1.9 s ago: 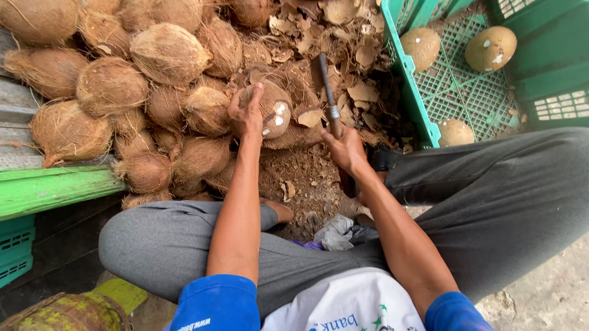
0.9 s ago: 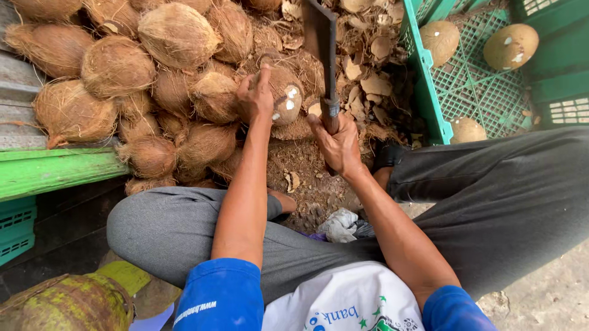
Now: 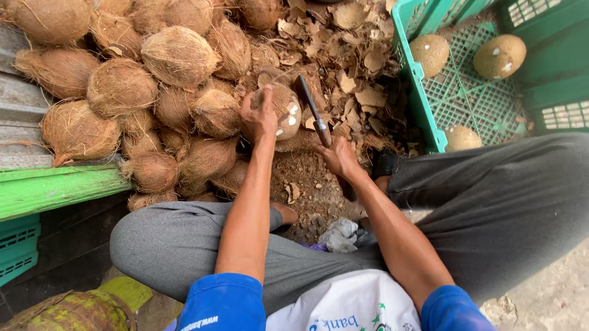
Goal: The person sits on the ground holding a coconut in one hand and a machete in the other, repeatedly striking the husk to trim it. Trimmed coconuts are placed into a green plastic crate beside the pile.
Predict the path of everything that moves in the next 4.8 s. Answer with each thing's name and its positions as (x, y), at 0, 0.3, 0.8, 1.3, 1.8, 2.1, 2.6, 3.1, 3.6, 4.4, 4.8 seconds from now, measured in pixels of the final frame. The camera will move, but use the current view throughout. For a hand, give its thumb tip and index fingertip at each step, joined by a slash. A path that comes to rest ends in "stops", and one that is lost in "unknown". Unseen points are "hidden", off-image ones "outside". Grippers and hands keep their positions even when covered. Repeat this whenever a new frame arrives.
machete with wooden handle: (320, 126) (315, 131) (334, 110) (317, 127) (319, 125) (319, 121) (316, 128) (316, 127) (322, 121) (313, 131) (311, 128)
left hand: (265, 90)/(261, 97) (258, 90)/(241, 94) (268, 86)/(262, 96) (266, 87)/(262, 99) (268, 86)/(256, 98) (262, 85)/(251, 99) (265, 87)/(254, 98) (270, 94)/(253, 108) (265, 91)/(260, 107) (260, 91)/(249, 92) (262, 88)/(257, 95)
right hand: (317, 143)/(317, 149) (310, 152)/(320, 162) (319, 136)/(331, 149) (311, 141)/(315, 154) (312, 138)/(319, 145) (313, 142)/(314, 147) (313, 146)/(311, 150) (307, 146)/(316, 160) (312, 139)/(318, 149) (303, 142)/(316, 155) (301, 142)/(309, 154)

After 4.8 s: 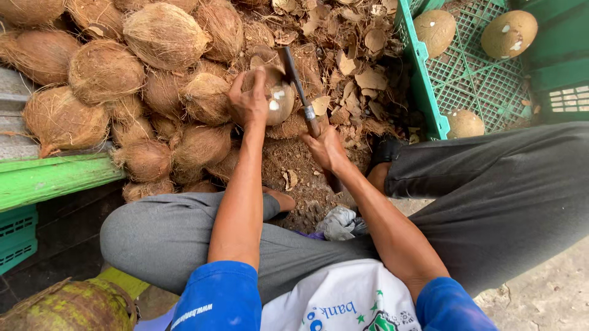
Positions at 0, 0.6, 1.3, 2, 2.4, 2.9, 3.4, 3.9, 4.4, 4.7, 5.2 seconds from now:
machete with wooden handle: (309, 113) (310, 101) (317, 111) (319, 100) (311, 106) (314, 104) (323, 106) (322, 101) (318, 107) (310, 109) (327, 100)
left hand: (258, 70)/(254, 78) (261, 74)/(248, 74) (262, 80)/(255, 73) (257, 66)/(258, 83) (259, 69)/(257, 84) (259, 67)/(256, 81) (265, 75)/(249, 77) (261, 68)/(255, 76) (264, 68)/(251, 72) (267, 67)/(255, 75) (272, 66)/(262, 75)
right hand: (300, 127)/(307, 140) (304, 120)/(315, 136) (307, 134)/(315, 143) (307, 125)/(318, 137) (304, 125)/(315, 138) (309, 123)/(314, 134) (313, 123)/(319, 132) (311, 126)/(321, 137) (314, 123)/(320, 137) (312, 122)/(323, 133) (317, 119)/(330, 133)

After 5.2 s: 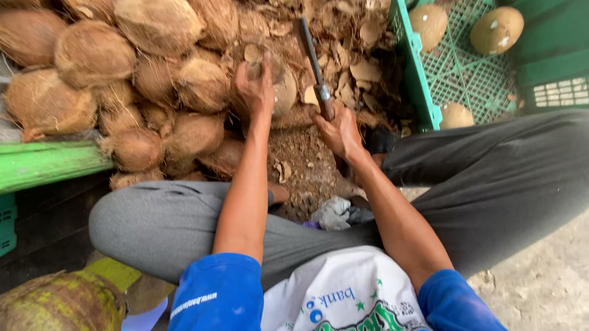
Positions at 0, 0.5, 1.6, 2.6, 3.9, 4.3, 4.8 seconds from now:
machete with wooden handle: (322, 93) (319, 91) (325, 85) (312, 106) (311, 105) (310, 109) (312, 100)
left hand: (267, 57)/(257, 66) (267, 60)/(260, 66) (263, 67)/(254, 62) (265, 70)/(251, 66) (258, 76)/(237, 75) (261, 63)/(247, 68) (249, 56)/(254, 77)
right hand: (312, 112)/(325, 126) (311, 112)/(319, 128) (311, 109)/(319, 122) (301, 123)/(307, 132) (305, 123)/(313, 125) (301, 122)/(312, 130) (305, 116)/(311, 125)

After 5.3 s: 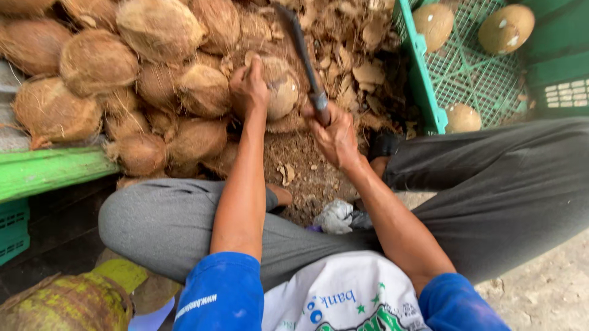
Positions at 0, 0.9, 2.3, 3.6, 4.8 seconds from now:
machete with wooden handle: (318, 98) (314, 107) (315, 114) (314, 97) (314, 107)
left hand: (255, 59)/(258, 73) (260, 62)/(260, 74) (261, 71)/(251, 72) (261, 83)/(246, 77) (279, 78)/(249, 59)
right hand: (309, 115)/(316, 124) (308, 120)/(319, 130) (309, 128)/(311, 131) (308, 120)/(314, 126) (309, 132)/(316, 135)

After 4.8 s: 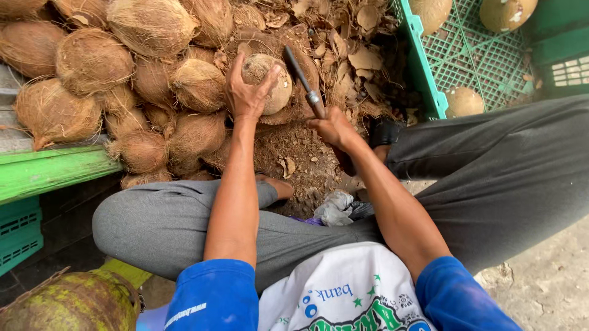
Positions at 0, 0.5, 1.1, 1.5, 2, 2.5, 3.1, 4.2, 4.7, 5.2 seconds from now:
partly shelled coconut with white spots: (264, 84) (265, 83) (266, 87) (252, 92) (265, 87) (262, 89) (253, 90) (267, 79) stops
machete with wooden handle: (313, 99) (310, 97) (314, 101) (317, 86) (312, 90) (312, 89) (316, 101) (315, 89) (320, 82) (314, 94)
left hand: (276, 71)/(246, 52) (272, 66)/(235, 70) (270, 71)/(239, 64) (244, 82)/(227, 71) (262, 67)/(241, 62) (258, 70)/(244, 62) (242, 78)/(226, 68) (258, 50)/(255, 52) (257, 60)/(254, 58) (261, 61)/(255, 57)
right hand: (309, 125)/(316, 127) (305, 120)/(312, 126) (310, 122)/(320, 130) (308, 108)/(318, 119) (305, 111)/(315, 122) (302, 110)/(314, 122) (315, 123)/(320, 128) (304, 108)/(318, 121) (307, 105)/(315, 118) (308, 105)/(311, 115)

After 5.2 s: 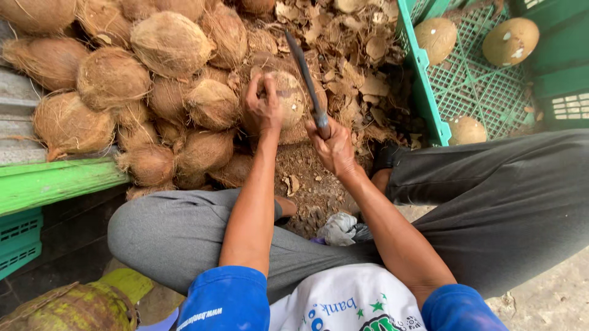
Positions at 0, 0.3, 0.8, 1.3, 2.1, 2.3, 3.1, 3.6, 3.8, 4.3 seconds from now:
partly shelled coconut with white spots: (277, 100) (276, 101) (273, 106) (274, 103) (276, 103) (270, 104) (267, 108) (266, 113) (271, 113) (264, 118)
machete with wooden handle: (319, 116) (318, 107) (317, 114) (316, 119) (317, 124) (314, 124) (316, 112) (308, 121) (319, 111) (314, 132)
left hand: (269, 83)/(263, 78) (265, 81)/(263, 81) (259, 86)/(262, 85) (261, 84)/(258, 80) (265, 86)/(254, 81) (284, 89)/(252, 80) (264, 85)/(255, 82) (258, 93)/(253, 89) (262, 93)/(255, 87) (246, 104)/(247, 99)
right hand: (313, 126)/(316, 135) (311, 130)/(325, 139) (311, 135)/(317, 146) (314, 138)/(318, 145) (311, 144)/(315, 149) (310, 145)/(319, 149) (309, 131)/(312, 141) (306, 145)/(311, 152) (309, 134)/(318, 145) (308, 151)/(310, 152)

